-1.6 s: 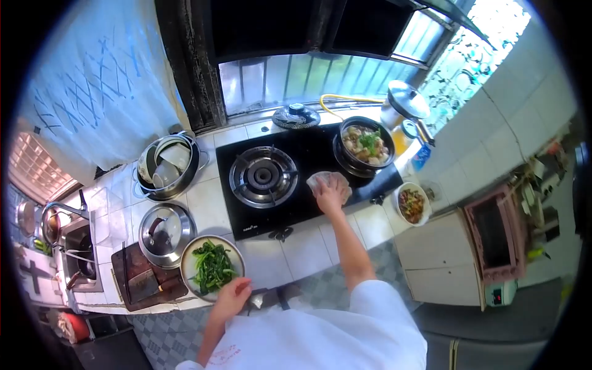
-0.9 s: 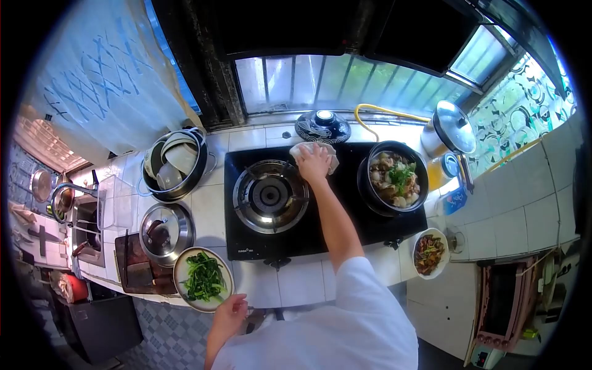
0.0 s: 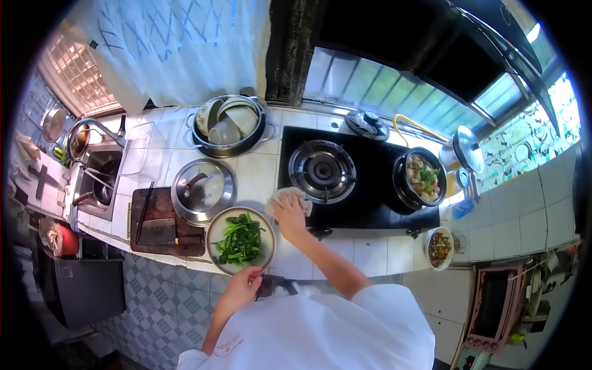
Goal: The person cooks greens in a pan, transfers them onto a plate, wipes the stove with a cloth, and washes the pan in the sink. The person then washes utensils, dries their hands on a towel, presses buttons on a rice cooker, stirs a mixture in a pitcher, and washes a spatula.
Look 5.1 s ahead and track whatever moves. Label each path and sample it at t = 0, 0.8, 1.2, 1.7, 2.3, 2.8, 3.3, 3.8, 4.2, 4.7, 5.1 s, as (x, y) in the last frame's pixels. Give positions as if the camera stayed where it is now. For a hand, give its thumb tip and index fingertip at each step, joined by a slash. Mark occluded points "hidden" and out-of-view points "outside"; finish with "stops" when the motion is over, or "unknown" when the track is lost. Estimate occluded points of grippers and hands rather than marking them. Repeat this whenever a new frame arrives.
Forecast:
grey dishcloth: (289, 201) (364, 216) (421, 214) (393, 241) (316, 262) (203, 250) (112, 226) (101, 178) (106, 172) (119, 177) (113, 184)
left hand: (260, 279)/(260, 269) (280, 275)/(281, 267) (305, 274)/(304, 267) (277, 293)/(276, 283) (178, 326)/(178, 318) (123, 299)/(123, 294) (86, 238)/(88, 234) (102, 175)/(107, 177) (104, 170)/(108, 172) (95, 182)/(96, 183) (90, 191)/(88, 192)
right hand: (279, 214)/(273, 201) (359, 226)/(357, 217) (419, 218)/(419, 211) (390, 244)/(394, 238) (314, 266)/(314, 255) (325, 291)/(329, 291) (112, 226)/(114, 223) (99, 180)/(99, 179) (105, 172)/(106, 172) (118, 175)/(121, 176) (112, 182)/(114, 182)

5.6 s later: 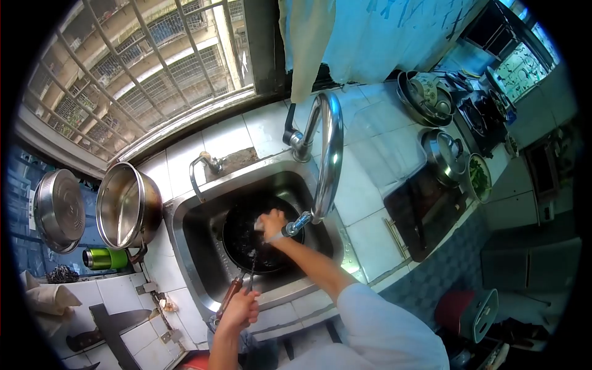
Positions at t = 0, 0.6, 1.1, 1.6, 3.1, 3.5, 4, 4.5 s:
grey dishcloth: (262, 223) (250, 237) (262, 232) (275, 243) (287, 210) (257, 241) (251, 221) (283, 228)
metal spatula: (253, 266) (247, 281) (248, 292) (211, 340) (124, 236) stops
left hand: (255, 295)/(257, 295) (246, 325)/(240, 318) (257, 327)/(254, 317) (217, 340)/(205, 330) (234, 292)/(227, 287) (237, 287)/(230, 283) (244, 273)/(233, 259) (260, 221)/(272, 218)
right hand: (265, 227)/(262, 222) (255, 236)/(254, 233) (262, 237)/(264, 227) (271, 232)/(278, 231) (280, 217)/(276, 208) (256, 257)/(251, 254) (248, 230)/(244, 219) (245, 249)/(247, 246)

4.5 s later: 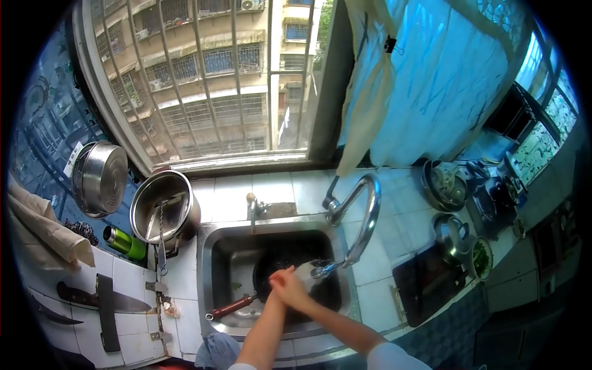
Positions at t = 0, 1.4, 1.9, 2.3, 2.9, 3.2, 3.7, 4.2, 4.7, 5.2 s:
grey dishcloth: (305, 275) (276, 290) (304, 294) (297, 299) (266, 314) (291, 290) (301, 281) (295, 308) (262, 286) (289, 275)
black wok with wooden handle: (289, 273) (296, 274) (304, 278) (295, 275) (247, 279) (273, 286) (300, 285) (290, 283) stops
left hand: (284, 266)/(295, 266) (255, 294)/(246, 294) (271, 296)/(278, 302) (302, 304)/(299, 305) (281, 339)/(277, 335) (270, 346)/(267, 342) (283, 353)/(288, 345) (280, 362)/(277, 352) (283, 355)/(280, 347) (274, 335)/(275, 331)
right hand: (272, 281)/(273, 280) (281, 273)/(279, 277) (307, 277)/(308, 279) (285, 302)/(286, 283) (257, 323)/(265, 299) (287, 281)/(292, 274) (305, 267)/(310, 266) (298, 310)/(295, 307) (257, 283)/(254, 280) (288, 279)/(293, 273)

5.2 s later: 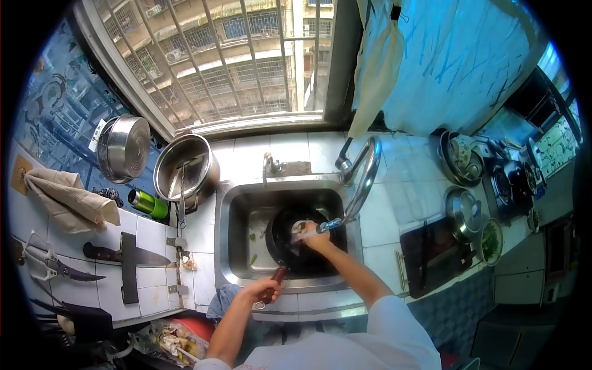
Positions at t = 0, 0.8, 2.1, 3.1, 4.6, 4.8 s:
grey dishcloth: (300, 231) (311, 228) (267, 237) (217, 222) (207, 180) (207, 180)
left hand: (279, 287)/(281, 284) (303, 225)/(314, 229) (285, 248)/(282, 247) (200, 225)/(193, 219) (299, 232)/(301, 229) (277, 230)/(278, 224)
right hand: (299, 235)/(304, 230) (288, 232)/(296, 236) (255, 231)/(264, 227) (191, 209)/(189, 196) (320, 180)/(322, 173) (328, 165)/(337, 155)

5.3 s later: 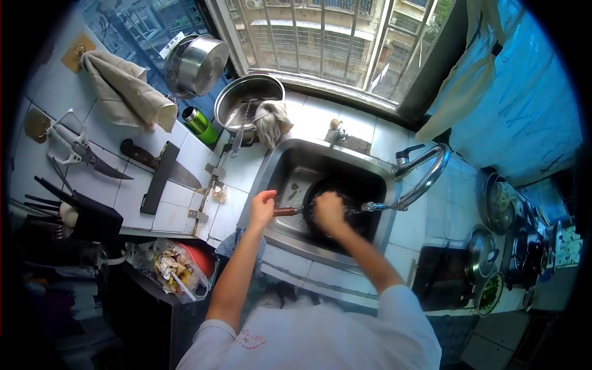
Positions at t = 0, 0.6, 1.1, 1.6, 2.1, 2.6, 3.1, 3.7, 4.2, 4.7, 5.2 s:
black wok with wooden handle: (333, 207) (345, 207) (320, 203) (297, 186) (297, 209) (357, 329) outside outside (537, 301) (543, 242) (534, 248)
left hand: (272, 199)/(275, 191) (243, 212)/(247, 205) (246, 212)/(251, 207) (232, 204)/(236, 197) (229, 194)/(232, 186) (295, 253)/(300, 245) (409, 345)/(412, 342) (457, 360)/(456, 358) (486, 343)/(484, 339) (499, 322)/(496, 318) (493, 327)/(490, 324)
right hand: (321, 208)/(321, 202) (293, 182)/(304, 192) (357, 161)/(350, 175) (396, 202)/(376, 212) (418, 274)/(398, 276) outside outside unknown

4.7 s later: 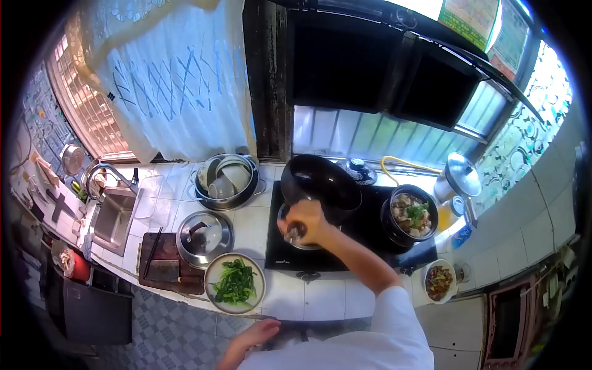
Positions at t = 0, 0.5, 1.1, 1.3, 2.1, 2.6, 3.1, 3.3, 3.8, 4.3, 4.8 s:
black wok with wooden handle: (321, 188) (315, 205) (305, 208) stops
beige hand towel: (48, 171) (48, 171) (48, 171) (48, 171) (47, 168) (53, 149) (63, 226) (66, 240) (76, 263) (65, 267) (57, 255)
left hand: (277, 329)/(279, 325) (247, 332)/(248, 327) (143, 336)/(144, 335) (120, 325)/(121, 325) (66, 281)/(69, 280) (65, 256)/(67, 256) (48, 218)/(51, 211) (51, 226)/(55, 220) (51, 259)/(45, 247) (41, 260)/(45, 258) (35, 257)/(39, 257)
right hand: (282, 225)/(292, 224) (274, 282)/(279, 280) (224, 344)/(227, 343) (145, 323)/(145, 317) (40, 191)/(40, 189) (34, 150)/(36, 148) (39, 223)/(41, 222) (38, 228)/(39, 230) (46, 227)/(48, 226) (43, 258)/(44, 258) (40, 260)/(42, 257)

